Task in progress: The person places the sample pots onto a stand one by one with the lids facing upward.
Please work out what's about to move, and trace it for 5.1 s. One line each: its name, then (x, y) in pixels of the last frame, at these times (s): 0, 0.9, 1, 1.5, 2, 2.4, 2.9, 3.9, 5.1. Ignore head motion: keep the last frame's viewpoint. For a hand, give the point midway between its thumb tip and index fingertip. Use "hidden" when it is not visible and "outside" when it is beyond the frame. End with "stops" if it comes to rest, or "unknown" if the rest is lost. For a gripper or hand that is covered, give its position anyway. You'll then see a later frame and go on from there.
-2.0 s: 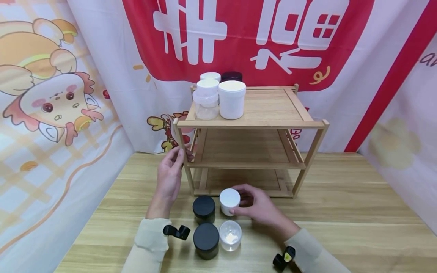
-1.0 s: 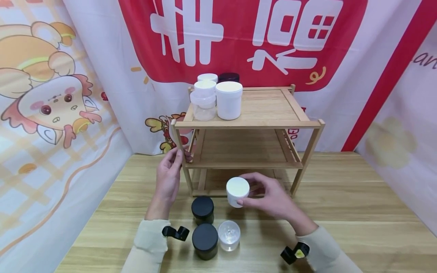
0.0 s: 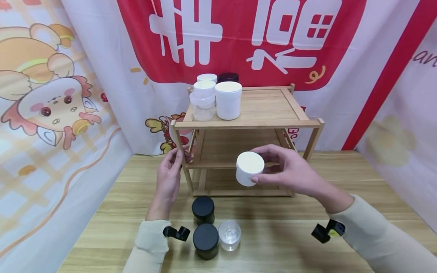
small white plastic pot: (249, 168) (270, 121) (270, 118) (268, 104) (258, 96) (253, 91) (250, 86) (247, 83) (247, 84)
right hand: (249, 166) (270, 115) (271, 109) (267, 95) (256, 88) (250, 84) (245, 83) (246, 82) (258, 84)

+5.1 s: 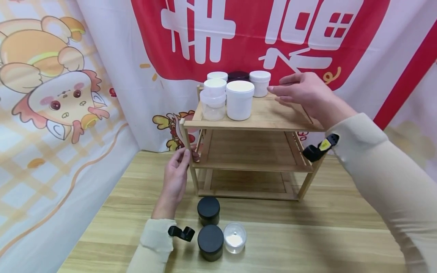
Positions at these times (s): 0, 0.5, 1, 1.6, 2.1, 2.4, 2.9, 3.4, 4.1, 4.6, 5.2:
right hand: (271, 84) (279, 93) (284, 110) (280, 149) (267, 178) (259, 190) (249, 203) (241, 218) (235, 236) stops

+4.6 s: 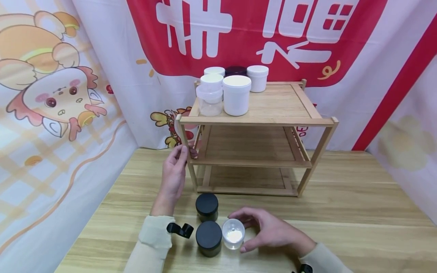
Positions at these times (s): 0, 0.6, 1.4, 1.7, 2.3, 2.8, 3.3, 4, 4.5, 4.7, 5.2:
clear plastic pot: (233, 234) (233, 234) (233, 233) (233, 233) (234, 232) (238, 221) (246, 211) (253, 196) (266, 172) (271, 168) (275, 161)
right hand: (232, 233) (232, 233) (230, 231) (230, 232) (230, 231) (235, 221) (242, 209) (250, 194) (264, 169) (268, 163) (272, 158)

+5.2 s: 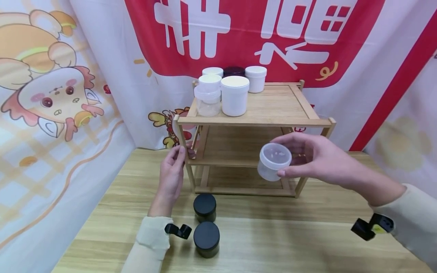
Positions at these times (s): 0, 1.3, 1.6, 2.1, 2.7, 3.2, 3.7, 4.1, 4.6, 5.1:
clear plastic pot: (274, 162) (279, 122) (277, 107) (274, 104) (265, 98) (260, 93) (259, 91) stops
right hand: (271, 159) (277, 113) (275, 99) (272, 94) (262, 91) (257, 87) stops

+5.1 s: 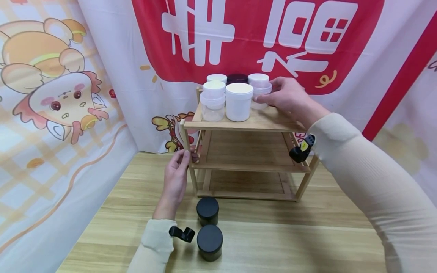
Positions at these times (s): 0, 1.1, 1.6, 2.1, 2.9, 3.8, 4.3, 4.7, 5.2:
right hand: (257, 92) (278, 92) (290, 107) (283, 137) (243, 182) (225, 210) (216, 226) (213, 233) (212, 237)

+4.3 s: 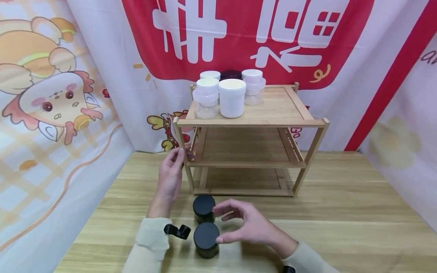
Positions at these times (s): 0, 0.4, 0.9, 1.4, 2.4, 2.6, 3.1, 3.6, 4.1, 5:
large black plastic pot: (206, 240) (206, 240) (207, 239) (207, 239) (207, 238) (209, 237) (220, 219) (230, 205) (244, 188) (260, 167)
right hand: (212, 224) (209, 231) (207, 235) (207, 236) (208, 237) (210, 235) (220, 219) (230, 204) (244, 187) (261, 166)

